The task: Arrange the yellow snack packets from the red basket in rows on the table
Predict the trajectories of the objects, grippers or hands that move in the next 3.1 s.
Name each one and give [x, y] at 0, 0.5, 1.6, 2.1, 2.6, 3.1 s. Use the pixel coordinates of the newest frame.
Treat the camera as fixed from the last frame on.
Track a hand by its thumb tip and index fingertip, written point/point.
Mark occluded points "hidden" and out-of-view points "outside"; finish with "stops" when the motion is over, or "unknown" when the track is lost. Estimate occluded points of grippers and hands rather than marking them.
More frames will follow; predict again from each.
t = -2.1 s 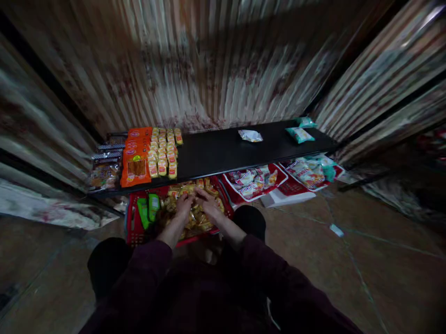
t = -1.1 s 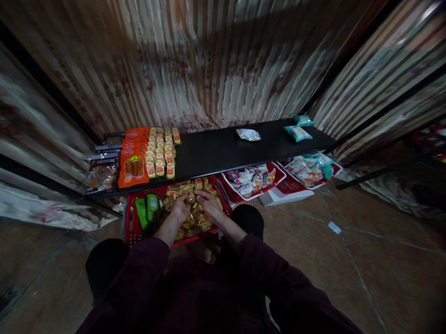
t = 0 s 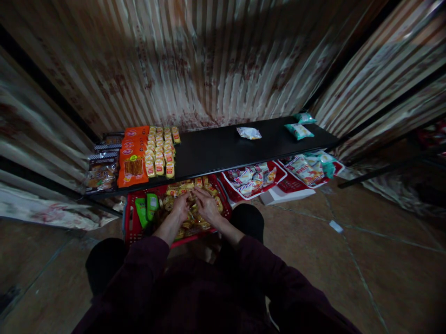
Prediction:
yellow snack packet: [191, 196] [194, 190] [196, 184] [194, 176] [193, 167] [190, 157]
left hand: [191, 194]/[190, 192] [190, 192]/[190, 190] [195, 194]/[194, 185] [191, 183]/[190, 181] [191, 177]/[190, 178] [189, 169]/[187, 166]
right hand: [197, 200]/[190, 191] [193, 198]/[193, 189] [198, 189]/[196, 183] unknown

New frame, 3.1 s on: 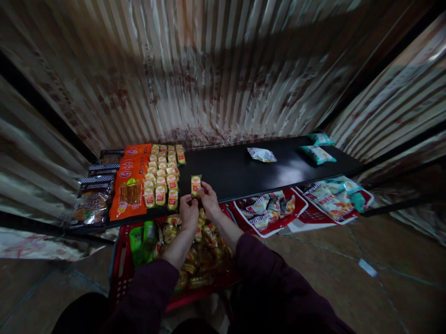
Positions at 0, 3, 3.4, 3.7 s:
yellow snack packet: [196, 185] [181, 161] stops
left hand: [194, 200]/[192, 197] [190, 167]/[192, 162] [187, 167]/[186, 161] [187, 166]/[187, 162]
right hand: [198, 189]/[200, 182] [185, 167]/[183, 164] stops

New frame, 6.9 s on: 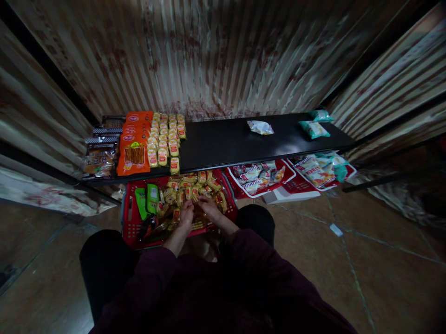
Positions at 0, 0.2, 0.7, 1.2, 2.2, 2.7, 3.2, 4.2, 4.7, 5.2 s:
left hand: [194, 206]/[193, 201] [194, 203]/[193, 200] [193, 200]/[188, 196] [194, 205]/[190, 198] [196, 202]/[192, 196] [196, 204]/[189, 190] unknown

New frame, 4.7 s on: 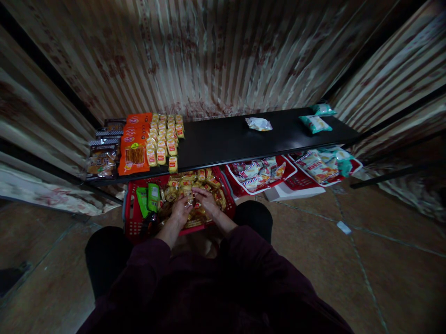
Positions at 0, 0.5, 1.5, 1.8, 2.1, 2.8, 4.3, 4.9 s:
yellow snack packet: [190, 198] [190, 198] [190, 197] [190, 195] [189, 192] [192, 190] [191, 149] [187, 134]
left hand: [190, 197]/[186, 194] [189, 196]/[186, 193] [188, 195]/[186, 193] [189, 194]/[187, 193] [192, 194]/[190, 190] [195, 197]/[191, 187] [189, 159]/[189, 151] [185, 144]/[186, 139]
right hand: [194, 194]/[192, 190] [192, 196]/[190, 192] [194, 194]/[191, 190] [194, 195]/[190, 190] [194, 196]/[190, 190] [193, 193]/[191, 190] [194, 157]/[193, 152] [189, 141]/[187, 138]

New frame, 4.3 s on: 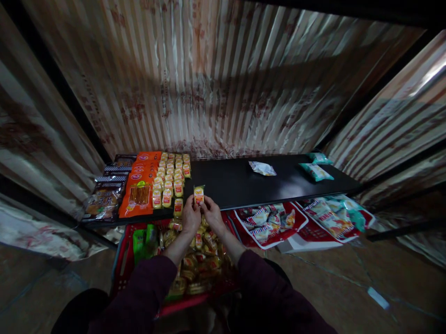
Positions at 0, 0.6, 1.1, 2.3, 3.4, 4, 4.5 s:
yellow snack packet: [199, 195] [194, 178] [190, 174] [189, 175] stops
left hand: [195, 205]/[195, 195] [191, 186]/[192, 180] [191, 182]/[192, 178] [193, 183]/[192, 177] [194, 183]/[192, 178] [195, 188]/[197, 183] [198, 216]/[203, 211]
right hand: [200, 202]/[199, 197] [194, 183]/[193, 179] [193, 180]/[192, 177] [193, 182]/[190, 176] [192, 184]/[190, 177] [196, 185]/[196, 180] [200, 216]/[196, 206]

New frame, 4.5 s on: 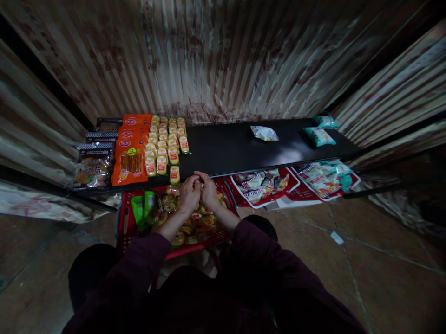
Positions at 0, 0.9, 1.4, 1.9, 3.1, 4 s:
right hand: [198, 183]/[193, 173] [193, 224]/[190, 219] [190, 222]/[189, 214] [191, 217]/[187, 214] [190, 204]/[188, 203] [190, 206]/[187, 200]

